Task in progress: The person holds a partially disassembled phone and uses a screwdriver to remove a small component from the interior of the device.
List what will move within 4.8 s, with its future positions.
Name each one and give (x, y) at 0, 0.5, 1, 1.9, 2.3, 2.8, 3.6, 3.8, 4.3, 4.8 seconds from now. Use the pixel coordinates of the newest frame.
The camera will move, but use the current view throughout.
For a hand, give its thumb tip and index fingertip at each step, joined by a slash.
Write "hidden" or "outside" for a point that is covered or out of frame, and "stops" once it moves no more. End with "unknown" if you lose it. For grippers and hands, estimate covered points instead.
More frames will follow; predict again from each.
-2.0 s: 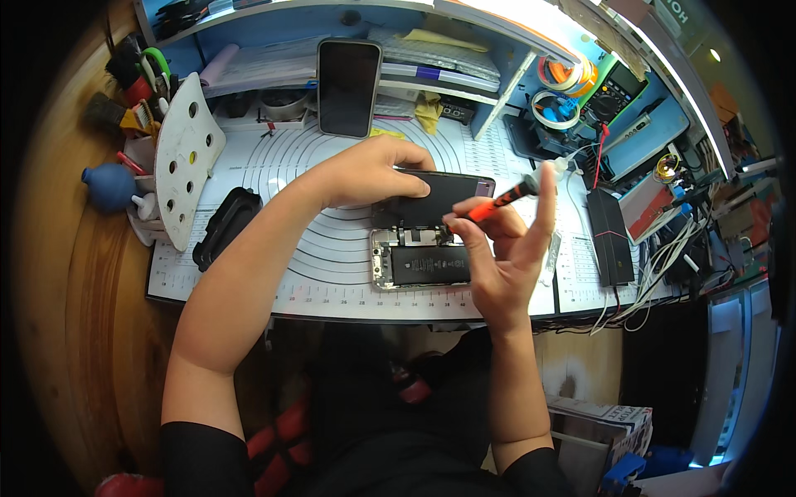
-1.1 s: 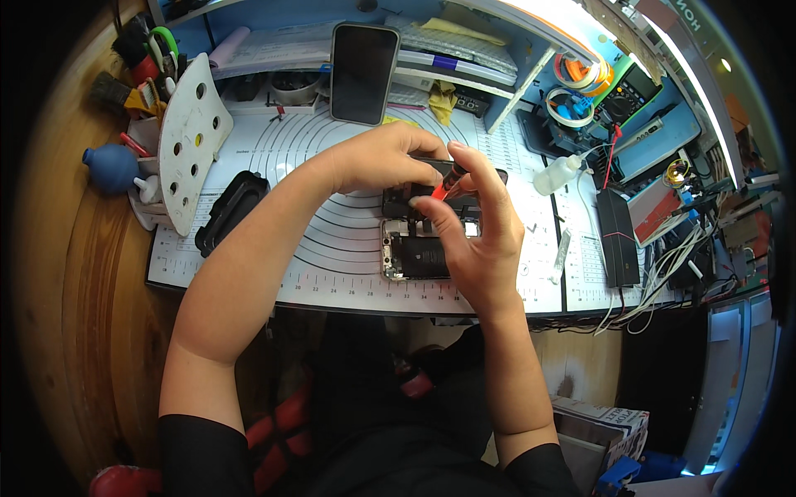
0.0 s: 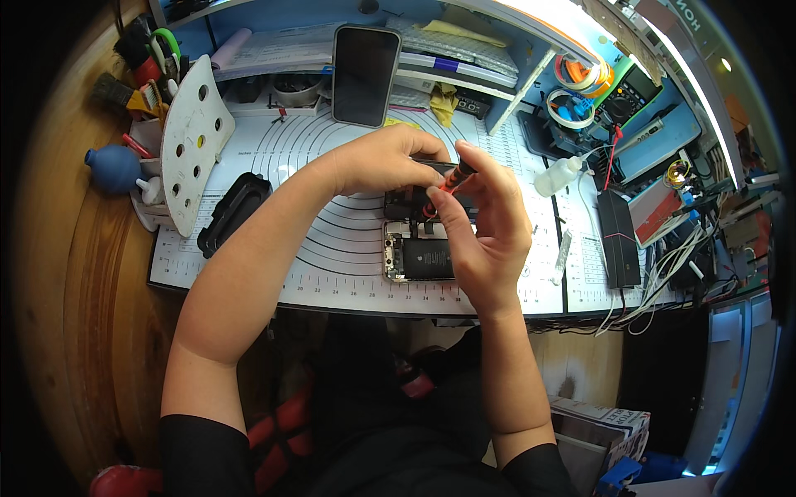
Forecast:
orange and black screwdriver: (449, 185) (454, 188) (455, 194) (535, 213) (590, 237) (597, 239) (613, 226) (588, 229) (585, 236) (585, 236)
phone screen assembly: (419, 198) (420, 198) (427, 198) (447, 193) stops
right hand: (436, 200)/(462, 146) (433, 203)/(461, 147) (430, 218)/(478, 151) (487, 219)/(576, 174) (567, 230)/(570, 225) (578, 232)/(575, 229) (597, 232)/(599, 226) (578, 235)/(585, 234) (572, 233)/(581, 221) (479, 257)/(474, 243)

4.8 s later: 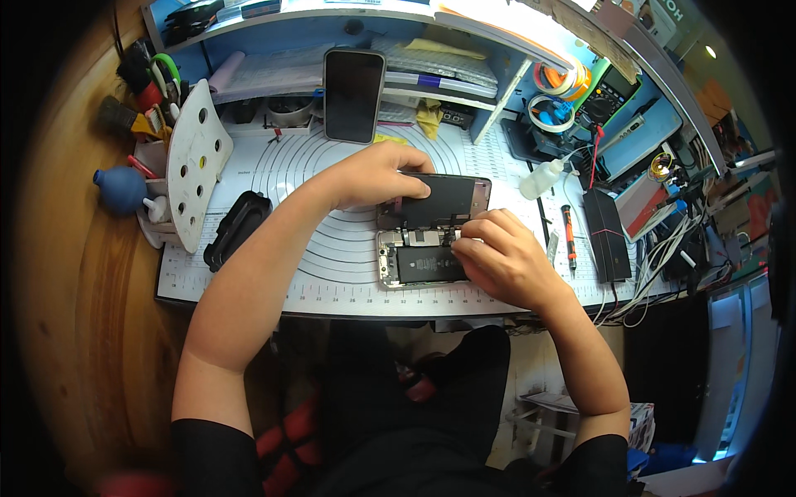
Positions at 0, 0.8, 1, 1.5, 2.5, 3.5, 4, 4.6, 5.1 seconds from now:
small metal cover plate: (428, 237) (423, 236) (425, 236) (426, 236) hidden (495, 245) (493, 255) (523, 258) (523, 258)
right hand: (468, 260)/(462, 247) (458, 256)/(448, 244) (458, 255)/(448, 243) (459, 255)/(447, 240) (537, 272)/(536, 258) (503, 254)/(508, 249) (504, 263)/(509, 256) (554, 262)/(542, 251) (557, 255)/(542, 240)

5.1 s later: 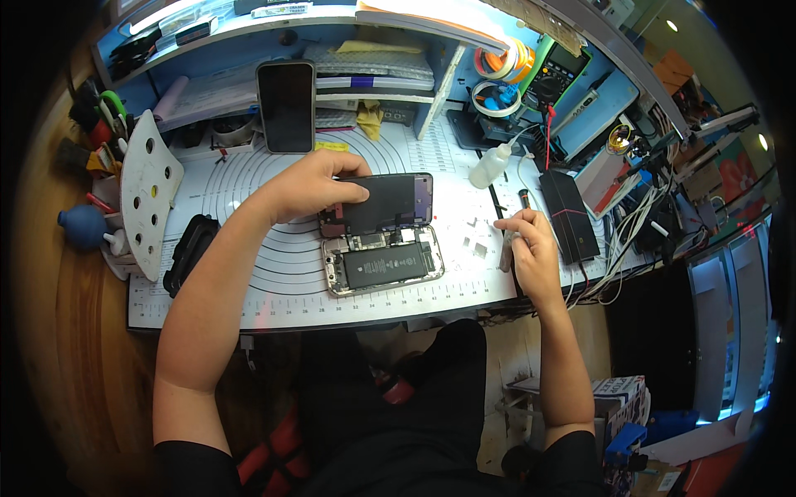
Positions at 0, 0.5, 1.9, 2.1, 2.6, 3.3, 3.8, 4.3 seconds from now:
right hand: (518, 242)/(501, 228) (520, 235)/(506, 231) (428, 220)/(426, 237) (427, 221)/(426, 239) (453, 210)/(450, 228) (440, 248)/(446, 246) (545, 250)/(543, 253) (692, 183)/(686, 178)

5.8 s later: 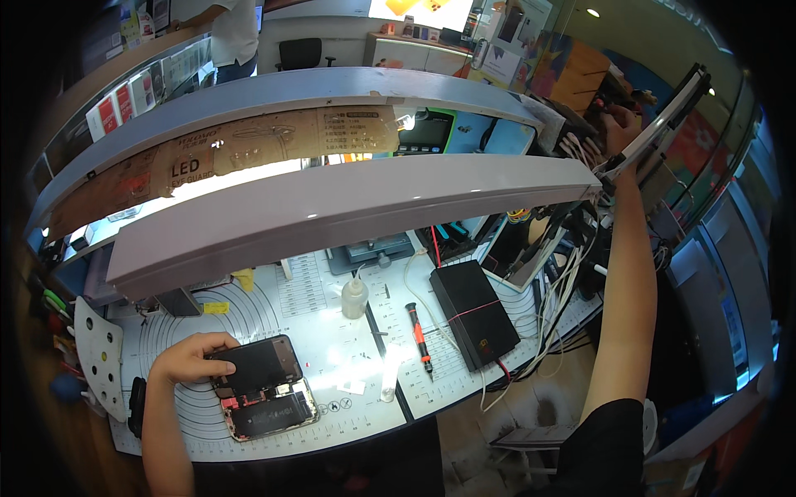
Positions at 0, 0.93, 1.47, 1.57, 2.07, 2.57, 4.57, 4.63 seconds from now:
phone screen assembly: (255, 367) (258, 356) stops
curved dark tweezers: hidden (576, 331) (371, 399) (373, 399) (372, 399) (295, 397) stops
left hand: (233, 371)/(238, 359) (243, 358)/(253, 346) stops
right hand: (605, 108)/(613, 105) (641, 348)/(645, 338) (392, 419)/(391, 400) (382, 417)/(381, 399) (376, 410)/(367, 393) (319, 402)/(292, 390) stops

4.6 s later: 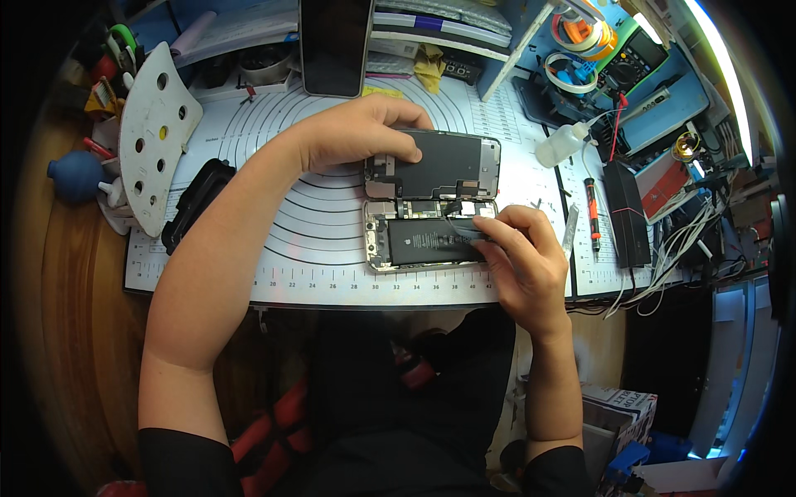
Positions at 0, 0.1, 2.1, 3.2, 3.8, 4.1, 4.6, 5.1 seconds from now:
curved dark tweezers: (466, 230) (467, 228) (471, 223) (463, 217) stops
right hand: (488, 244)/(485, 220) (488, 244)/(484, 219) (499, 257)/(482, 230) (484, 235)/(483, 215) stops

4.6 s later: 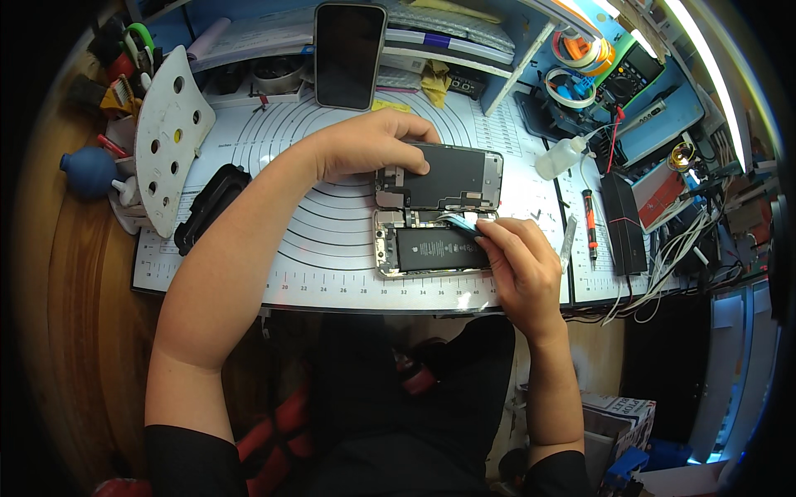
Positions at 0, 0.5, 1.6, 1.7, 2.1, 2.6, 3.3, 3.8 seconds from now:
phone screen assembly: (439, 178) hidden (440, 172) (439, 172) (438, 168) (436, 163) (421, 140) (418, 140)
curved dark tweezers: (464, 225) (464, 225) (552, 218) (555, 216) (503, 223) (501, 214) (552, 218) (586, 258)
right hand: (485, 241)/(485, 223) (486, 241)/(485, 224) (549, 235)/(558, 220) (554, 233)/(563, 218) (516, 245)/(517, 226) (519, 246)/(513, 225) (549, 231)/(558, 211) (582, 257)/(591, 251)

